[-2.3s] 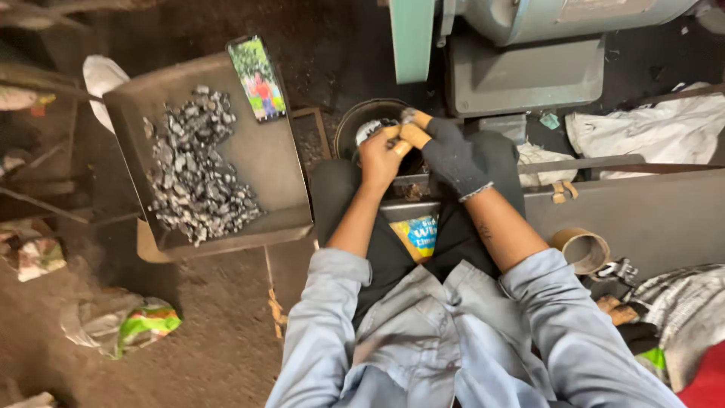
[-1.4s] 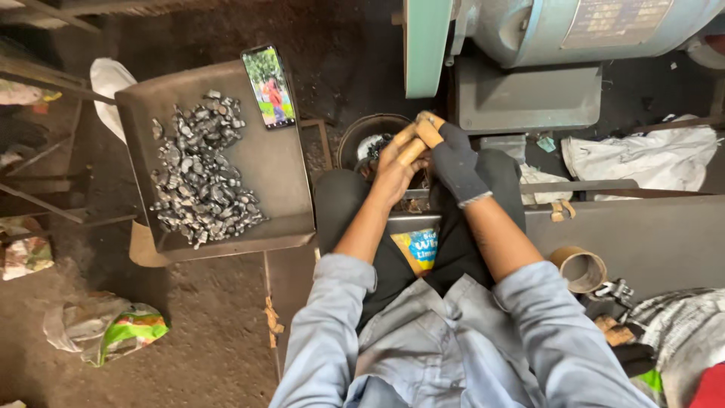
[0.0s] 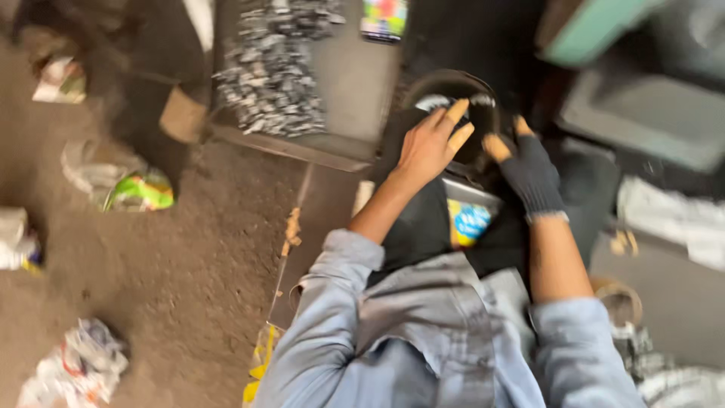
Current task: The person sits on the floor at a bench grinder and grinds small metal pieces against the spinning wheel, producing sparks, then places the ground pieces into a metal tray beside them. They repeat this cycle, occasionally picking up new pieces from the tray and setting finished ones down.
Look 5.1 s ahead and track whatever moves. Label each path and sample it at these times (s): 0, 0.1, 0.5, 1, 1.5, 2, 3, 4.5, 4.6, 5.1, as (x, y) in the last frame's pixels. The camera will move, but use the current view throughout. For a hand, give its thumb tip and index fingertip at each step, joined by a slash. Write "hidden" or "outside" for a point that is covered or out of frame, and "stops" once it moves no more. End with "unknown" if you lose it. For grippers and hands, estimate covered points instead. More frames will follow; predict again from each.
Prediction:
small metal piece: hidden hidden hidden (504, 142) (526, 81) (546, 118) (540, 85) hidden hidden hidden
left hand: (463, 129)/(452, 106) (412, 110)/(404, 92) (343, 39)/(344, 29) (504, 158)/(512, 158) (523, 82)/(523, 90) (513, 138)/(516, 112) (521, 116)/(526, 110) (352, 46)/(348, 44) (330, 40)/(329, 35) (508, 154)/(517, 155)
right hand: (490, 141)/(522, 118) (470, 155)/(488, 127) (445, 170)/(456, 153) (512, 145)/(495, 138) (519, 76)/(515, 80) (534, 121)/(548, 110) (544, 99)/(531, 93) (471, 141)/(488, 113) (456, 146)/(472, 118) (520, 132)/(499, 125)

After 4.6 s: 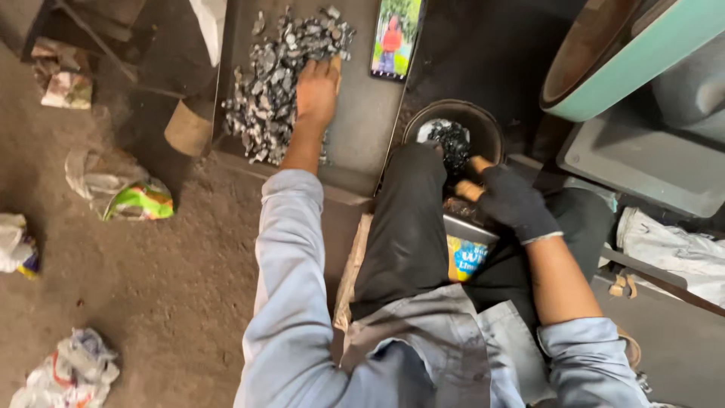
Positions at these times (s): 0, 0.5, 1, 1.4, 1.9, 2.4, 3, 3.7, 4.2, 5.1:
small metal piece: hidden (507, 171) (527, 121) (515, 170) (517, 106) (533, 119) (539, 131) (499, 126) hidden hidden
left hand: (336, 72)/(335, 67) (507, 193)/(516, 195) (522, 121)/(523, 126) (516, 181)/(517, 171) (500, 103)/(505, 91) (531, 150)/(529, 143) (517, 154)/(526, 139) (434, 103)/(429, 80) (342, 64)/(345, 59) (526, 131)/(530, 131)
right hand: (456, 184)/(473, 156) (519, 175)/(499, 165) (512, 118)/(512, 118) (527, 179)/(544, 166) (512, 121)/(500, 107) (541, 133)/(529, 139) (537, 137)/(533, 130) (496, 156)/(512, 137) (450, 198)/(461, 178) (514, 132)/(515, 129)

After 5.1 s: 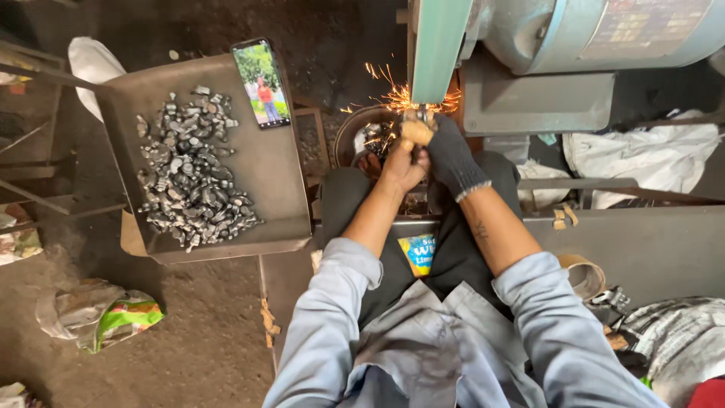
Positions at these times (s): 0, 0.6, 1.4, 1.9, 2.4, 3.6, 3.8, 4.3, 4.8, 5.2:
small metal piece: (421, 113) hidden hidden hidden hidden hidden hidden hidden hidden (445, 169)
left hand: (421, 117)/(425, 115) (424, 192)/(420, 188) (317, 117)/(260, 102) (431, 216)/(419, 186) (411, 198)/(398, 170) (446, 228)/(438, 187) (446, 226)/(437, 183) (447, 223)/(437, 178) (417, 220)/(410, 198) (443, 204)/(439, 178)
right hand: (406, 125)/(408, 121) (419, 205)/(422, 180) (404, 204)/(407, 183) (443, 194)/(437, 183) (426, 186)/(422, 177) (417, 183)/(407, 185) (416, 186)/(406, 187) (417, 180)/(407, 183) (448, 165)/(430, 169) (453, 170)/(440, 168)

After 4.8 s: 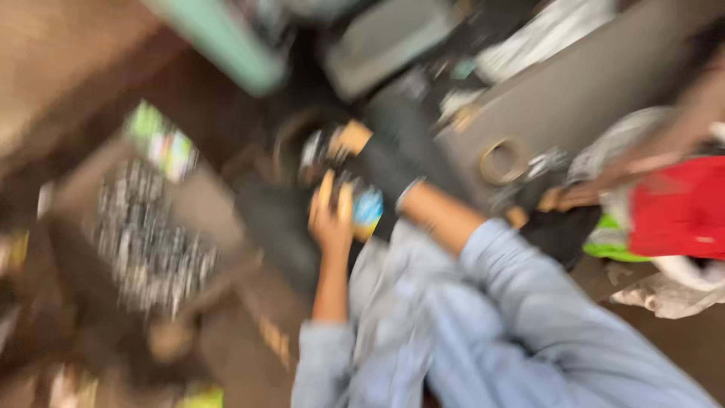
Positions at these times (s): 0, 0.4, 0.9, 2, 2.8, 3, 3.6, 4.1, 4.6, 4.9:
small metal piece: hidden (343, 138) (294, 110) (298, 103) (276, 100) (282, 114) hidden hidden hidden hidden
small metal piece: hidden hidden hidden hidden hidden hidden (285, 149) (298, 93) (306, 135) (308, 111)
left hand: (347, 193)/(330, 177) (356, 167)/(336, 146) (301, 124)/(292, 113) (322, 115)/(319, 116) (266, 96)/(264, 89) (258, 139)/(237, 131) (274, 157)/(283, 152) (301, 106)/(301, 106) (322, 143)/(322, 144) (319, 126)/(305, 112)
right hand: (342, 133)/(332, 145) (353, 136)/(342, 140) (296, 126)/(284, 118) (292, 105)/(297, 113) (265, 128)/(259, 118) (305, 139)/(308, 115) (291, 154)/(285, 153) (291, 112)/(298, 113) (306, 139)/(299, 119) (308, 111)/(300, 110)

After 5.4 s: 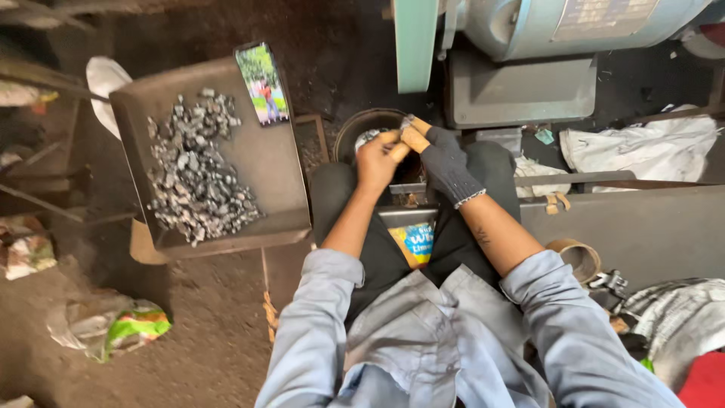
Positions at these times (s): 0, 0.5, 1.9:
small metal piece: (406, 121) (408, 100) hidden
left hand: (406, 142)/(400, 131) (420, 118)/(425, 119) (342, 160)/(326, 139)
right hand: (404, 134)/(403, 118) (406, 106)/(406, 120) (391, 203)/(399, 176)

